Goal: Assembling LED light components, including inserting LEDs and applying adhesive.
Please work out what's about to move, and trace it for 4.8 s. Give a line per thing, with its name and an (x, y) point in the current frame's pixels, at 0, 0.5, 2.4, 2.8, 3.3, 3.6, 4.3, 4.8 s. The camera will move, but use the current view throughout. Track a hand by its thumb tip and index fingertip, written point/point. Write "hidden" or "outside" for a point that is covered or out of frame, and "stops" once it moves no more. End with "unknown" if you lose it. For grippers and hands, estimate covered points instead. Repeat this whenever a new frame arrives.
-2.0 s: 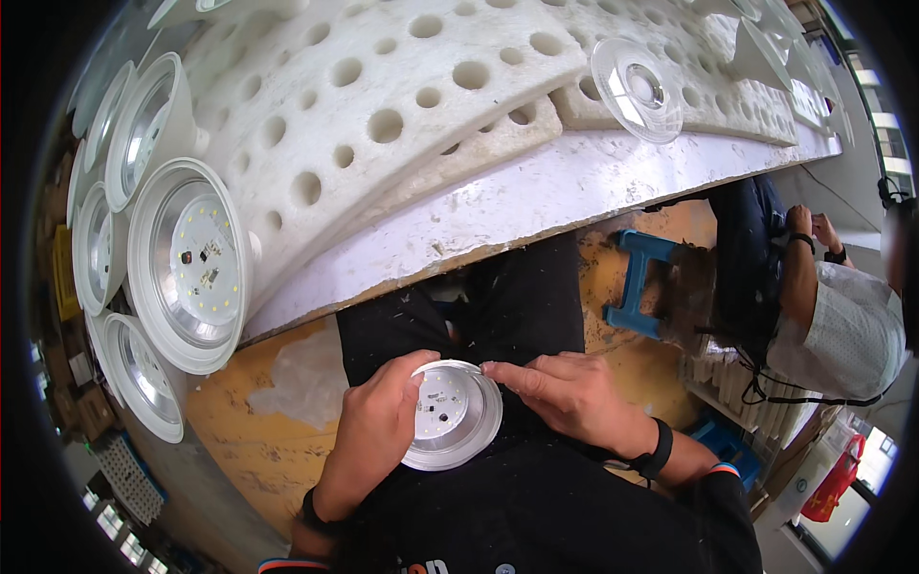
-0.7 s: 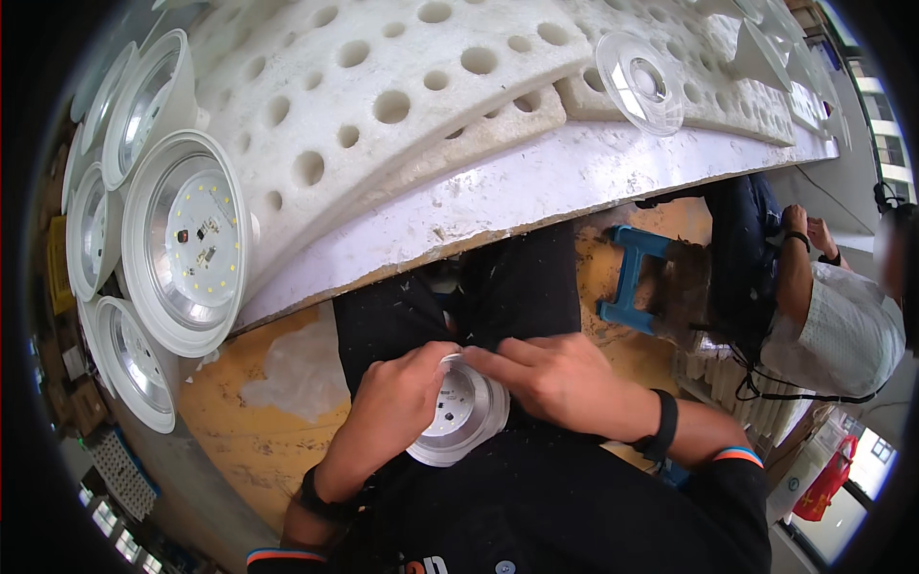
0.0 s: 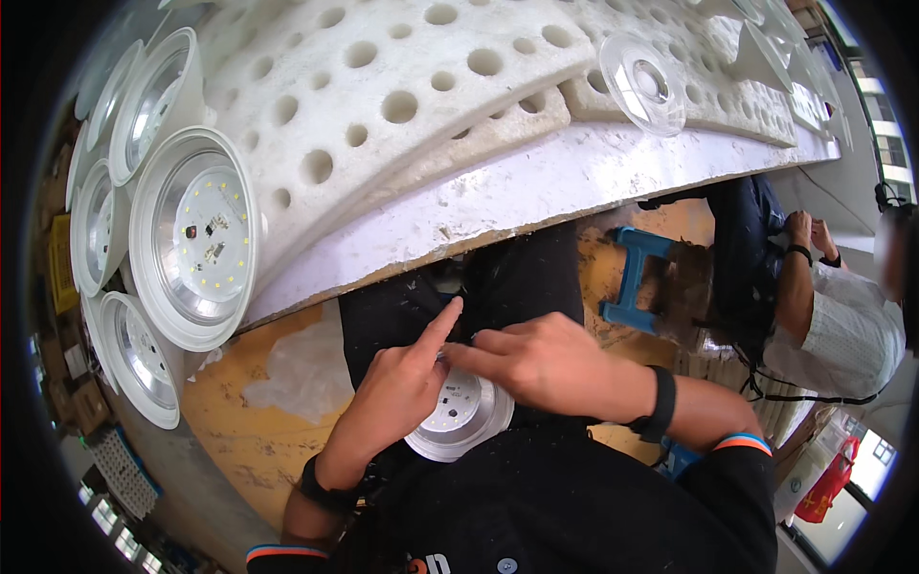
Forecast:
white LED lamp housing: (458, 408) (456, 405) (454, 402) (457, 402) (465, 411) (465, 415) (471, 422) (476, 432)
small thin blade tool: hidden hidden (483, 350) (480, 351) (484, 359) (486, 364) (501, 374) (486, 389)
left hand: (446, 360)/(449, 297) (441, 360)/(444, 291) (440, 382)/(451, 336) (441, 383)/(456, 339) (445, 400)/(472, 349) (441, 407)/(467, 352) (438, 400)/(456, 367) (451, 409)/(466, 378)
right hand: (497, 371)/(461, 348) (509, 368)/(475, 343) (513, 386)/(494, 346) (517, 383)/(492, 346) (507, 401)/(462, 374) (527, 388)/(498, 356) (547, 397)/(515, 372) (548, 417)/(504, 385)

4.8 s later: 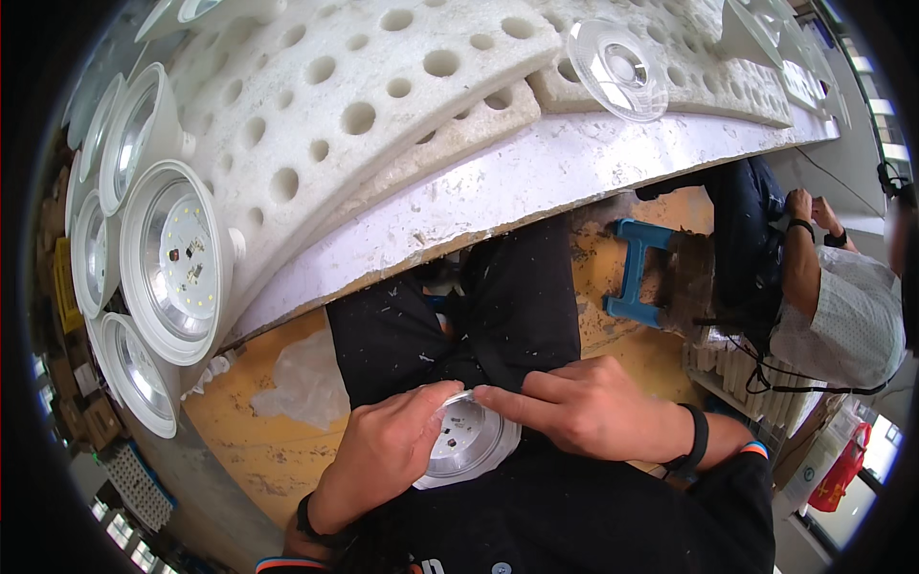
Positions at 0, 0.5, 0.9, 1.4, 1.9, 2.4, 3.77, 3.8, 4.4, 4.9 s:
white LED lamp housing: (464, 436) (465, 433) (465, 430) (464, 424) (467, 426) (457, 411) (459, 413) stops
small thin blade tool: (471, 393) (487, 383) (487, 376) (488, 367) (476, 359) (466, 351) hidden hidden (479, 350) hidden
left hand: (438, 414)/(451, 383) (442, 409)/(458, 377) (450, 398)/(467, 369) (450, 393)/(464, 363) (466, 394)/(472, 307) (448, 382)/(448, 314) (449, 408)/(459, 354) (448, 406)/(460, 353) (447, 400)/(465, 365) (440, 388)/(461, 362)
right hand: (537, 421)/(488, 389) (557, 410)/(499, 375) (519, 402)/(472, 384) (539, 383)/(513, 373) (504, 381)/(481, 369) (481, 368)/(474, 348) (506, 383)/(454, 362) (495, 384)/(442, 365) (536, 362)/(491, 342) (526, 374)/(463, 354)

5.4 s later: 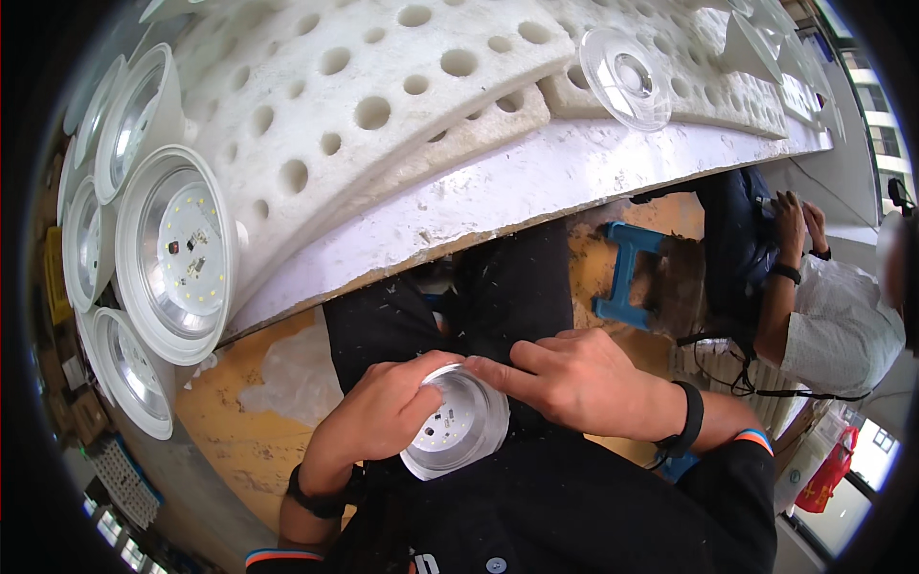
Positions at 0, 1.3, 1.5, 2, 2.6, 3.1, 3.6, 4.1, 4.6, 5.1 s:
white LED lamp housing: (454, 422) (433, 434) (431, 442) (438, 444) (431, 445) (424, 435) (465, 384) (503, 353) (517, 235) (557, 295)
small thin blade tool: hidden (446, 375) (454, 372) (470, 394) (487, 417) (472, 386) (492, 301) (639, 284) hidden hidden
left hand: (434, 391)/(458, 360) (420, 425)/(434, 352) (416, 454)/(435, 372) (425, 456)/(448, 375) (406, 464)/(433, 377) (396, 448)/(411, 366) (421, 389)/(443, 290) (448, 351)/(450, 299) (406, 346)/(416, 311) (533, 269)/(528, 181)
right hand: (526, 390)/(480, 359) (461, 392)/(441, 365) (506, 385)/(472, 364) (491, 407)/(446, 392) (542, 433)/(497, 410) (521, 408)/(490, 381) (495, 322)/(463, 334) (567, 322)/(547, 288) (521, 278)/(544, 224) (618, 273)/(604, 247)

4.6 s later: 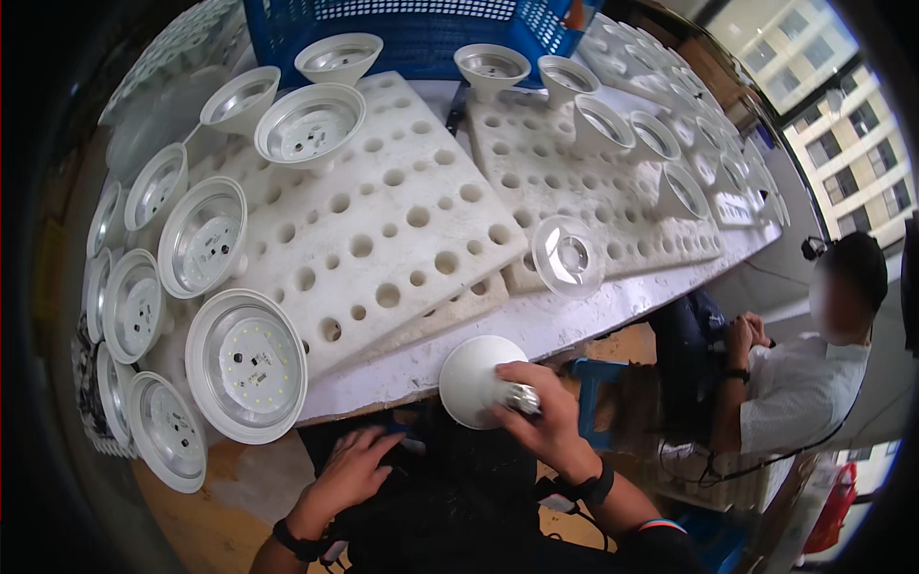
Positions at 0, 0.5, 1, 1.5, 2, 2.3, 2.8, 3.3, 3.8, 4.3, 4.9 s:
white LED lamp housing: (485, 382) (517, 423) (516, 460) (449, 450) (433, 474) (451, 461) (445, 464) (439, 467) (434, 470) (440, 457) (448, 470)
clear round lens cover: (567, 257) (567, 257) (567, 257) (567, 257) (567, 257) (567, 257) (567, 257) (560, 249) (550, 250) (566, 261) (483, 457)
small thin blade tool: hidden hidden hidden (560, 409) (492, 357) (517, 270) (589, 243) (636, 225) stops
left hand: (394, 464)/(403, 436) (496, 405)/(493, 347) (454, 480)/(465, 409) (444, 480)/(446, 446) (411, 475)/(413, 462) (424, 483)/(425, 470) outside/(316, 566) unknown
right hand: (488, 412)/(505, 374) (562, 404)/(553, 386) (545, 407)/(515, 409) (526, 419)/(518, 407) (501, 384)/(489, 348) (525, 302)/(519, 267) (632, 234)/(630, 237) (552, 302)/(555, 213) (527, 301)/(536, 215) (533, 296)/(558, 215) (473, 524)/(449, 424)

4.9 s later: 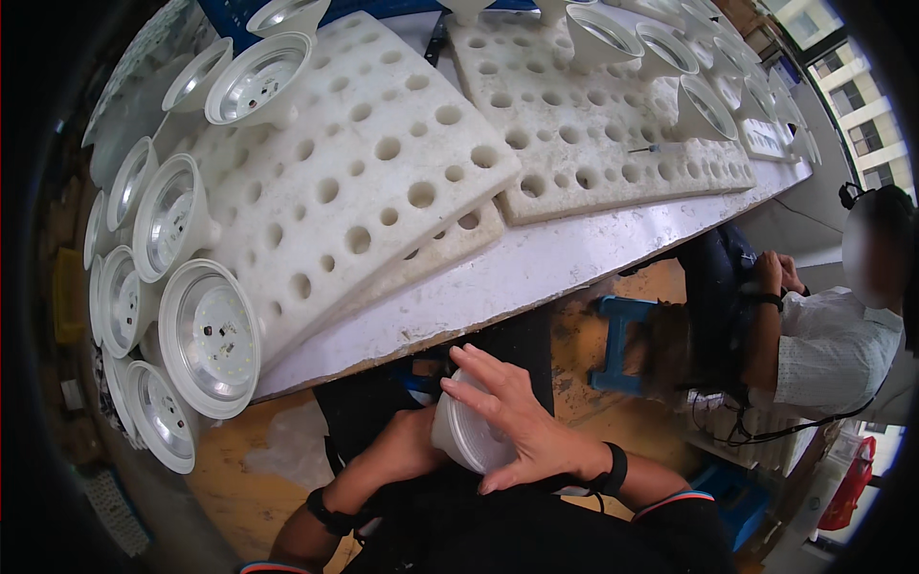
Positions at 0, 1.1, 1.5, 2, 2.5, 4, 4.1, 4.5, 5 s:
white LED lamp housing: (459, 428) (487, 352) (489, 380) (492, 420) (495, 467) (429, 430) (426, 428) (424, 412) (424, 420)
clear round lens cover: (482, 420) hidden hidden hidden (532, 482) (567, 169) (564, 172) (575, 176) (575, 176)
left hand: (460, 447)/(458, 415) (470, 377)/(478, 357) (481, 400)/(497, 374) (470, 388)/(484, 365) (504, 446)/(525, 426) (432, 416)/(439, 401) (430, 419)/(437, 404) (432, 417)/(438, 400) (428, 424)/(430, 403)
right hand: (474, 495)/(445, 384) (528, 397)/(528, 338) (512, 513)/(478, 492) (487, 523)/(445, 496) (518, 547)/(489, 532) (545, 204)/(564, 147) (553, 216)/(571, 162) (509, 397)/(501, 398) (484, 430)/(481, 420)

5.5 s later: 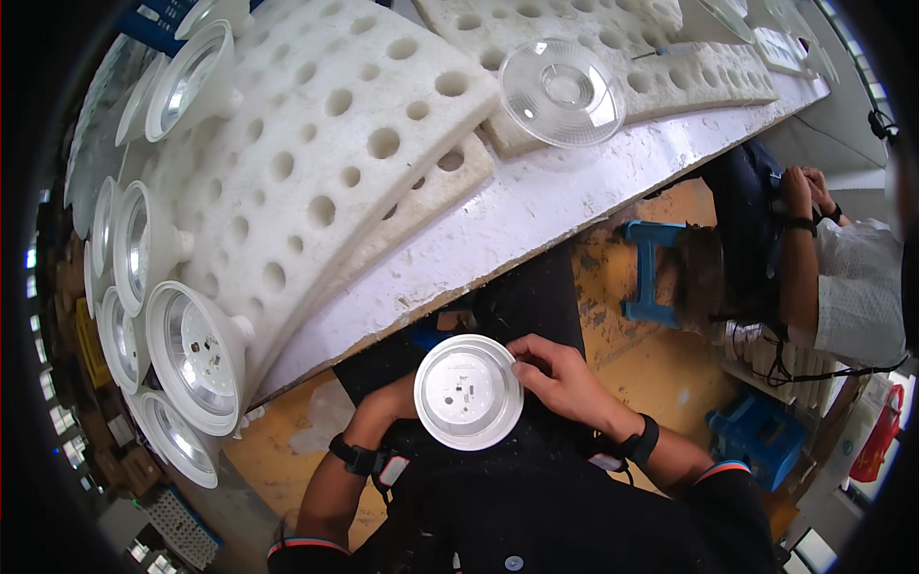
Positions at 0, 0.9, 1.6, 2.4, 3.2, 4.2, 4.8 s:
white LED lamp housing: (468, 392) (500, 395) (478, 383) hidden (456, 456) (459, 471) (451, 466)
small thin blade tool: (661, 52) (661, 52) (661, 52) hidden (536, 394) (560, 444) (564, 453)
left hand: (468, 403)/(474, 372) (487, 396)/(500, 363) (400, 338)/(444, 266) (498, 284)/(539, 234) (426, 432)/(485, 394) (426, 468)/(482, 407) (406, 468)/(460, 401)
right hand: (512, 368)/(504, 357) (514, 363)/(513, 359) (567, 242)/(557, 242) (686, 66)/(653, 66) (517, 396)/(506, 401) (529, 437)/(522, 437) (547, 447)/(535, 446)

